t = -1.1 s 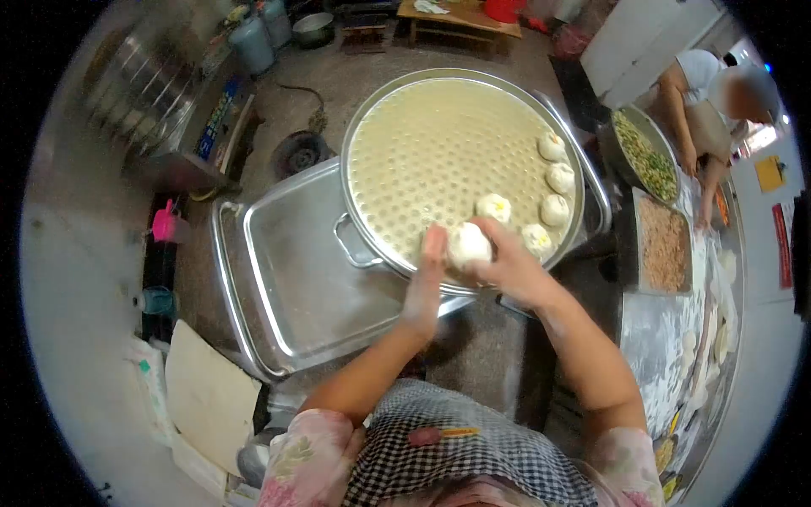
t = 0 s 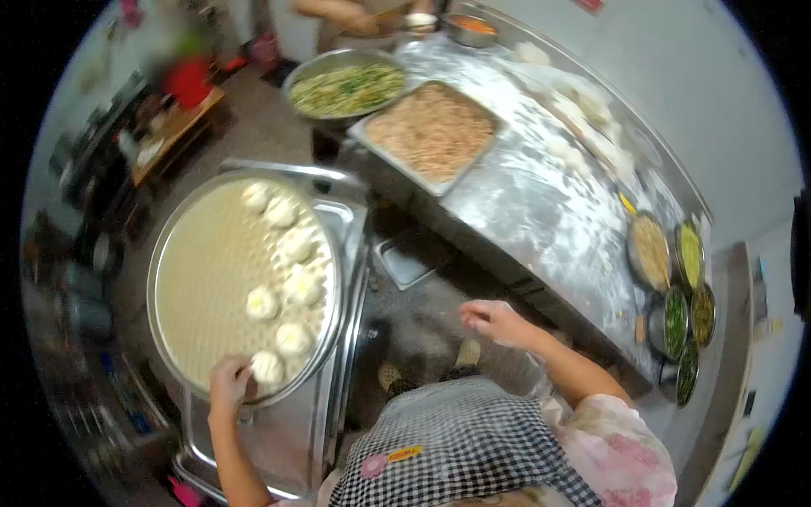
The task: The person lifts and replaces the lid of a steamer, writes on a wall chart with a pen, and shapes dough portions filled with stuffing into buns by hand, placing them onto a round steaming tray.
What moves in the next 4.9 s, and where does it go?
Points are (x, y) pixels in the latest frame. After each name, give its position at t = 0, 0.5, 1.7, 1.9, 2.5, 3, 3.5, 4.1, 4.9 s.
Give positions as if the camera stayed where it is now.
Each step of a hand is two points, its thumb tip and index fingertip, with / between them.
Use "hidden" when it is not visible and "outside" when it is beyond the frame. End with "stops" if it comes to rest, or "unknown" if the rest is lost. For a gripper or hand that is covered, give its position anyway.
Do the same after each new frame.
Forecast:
white stuffed bun: (266, 369) (268, 368) hidden hidden (321, 376) (321, 376) (321, 376) hidden hidden
white dough portion: (577, 162) (577, 162) (583, 171) (601, 170) hidden hidden (556, 256) (593, 226) (632, 208)
left hand: (249, 370)/(247, 362) (243, 358)/(237, 357) (587, 174)/(594, 172) (611, 173)/(613, 166) (578, 253)/(584, 249) (590, 254)/(585, 229) (576, 249)/(564, 247) (609, 215)/(607, 211) (656, 217)/(654, 207)
right hand: (474, 323)/(463, 310) (556, 303)/(547, 296) (613, 295)/(608, 293) (611, 291)/(606, 287) (620, 303)/(613, 298) (625, 321)/(617, 317) (625, 301)/(619, 294) (624, 248)/(625, 242) (664, 272)/(664, 270)

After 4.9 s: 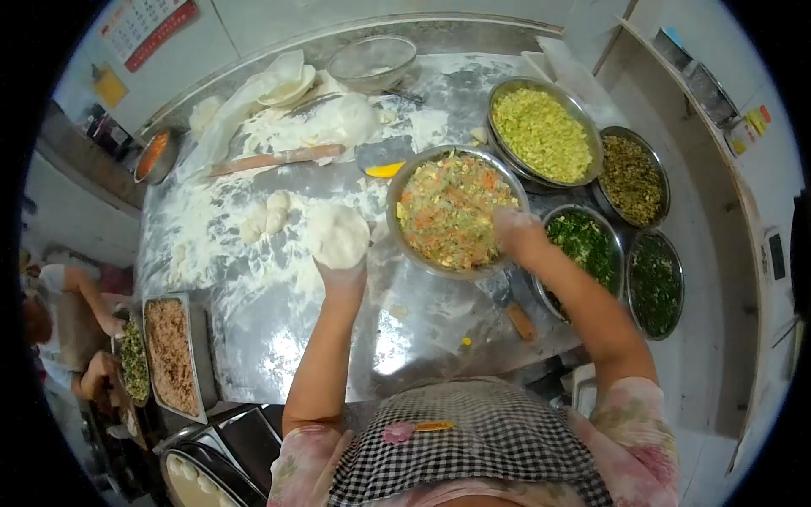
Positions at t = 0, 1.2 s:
white dough portion: (340, 237) (445, 225)
wooden filling spatula: (485, 215) (496, 240)
left hand: (366, 228)/(352, 215) (460, 234)/(440, 215)
right hand: (497, 230)/(497, 224) (513, 254)/(503, 252)

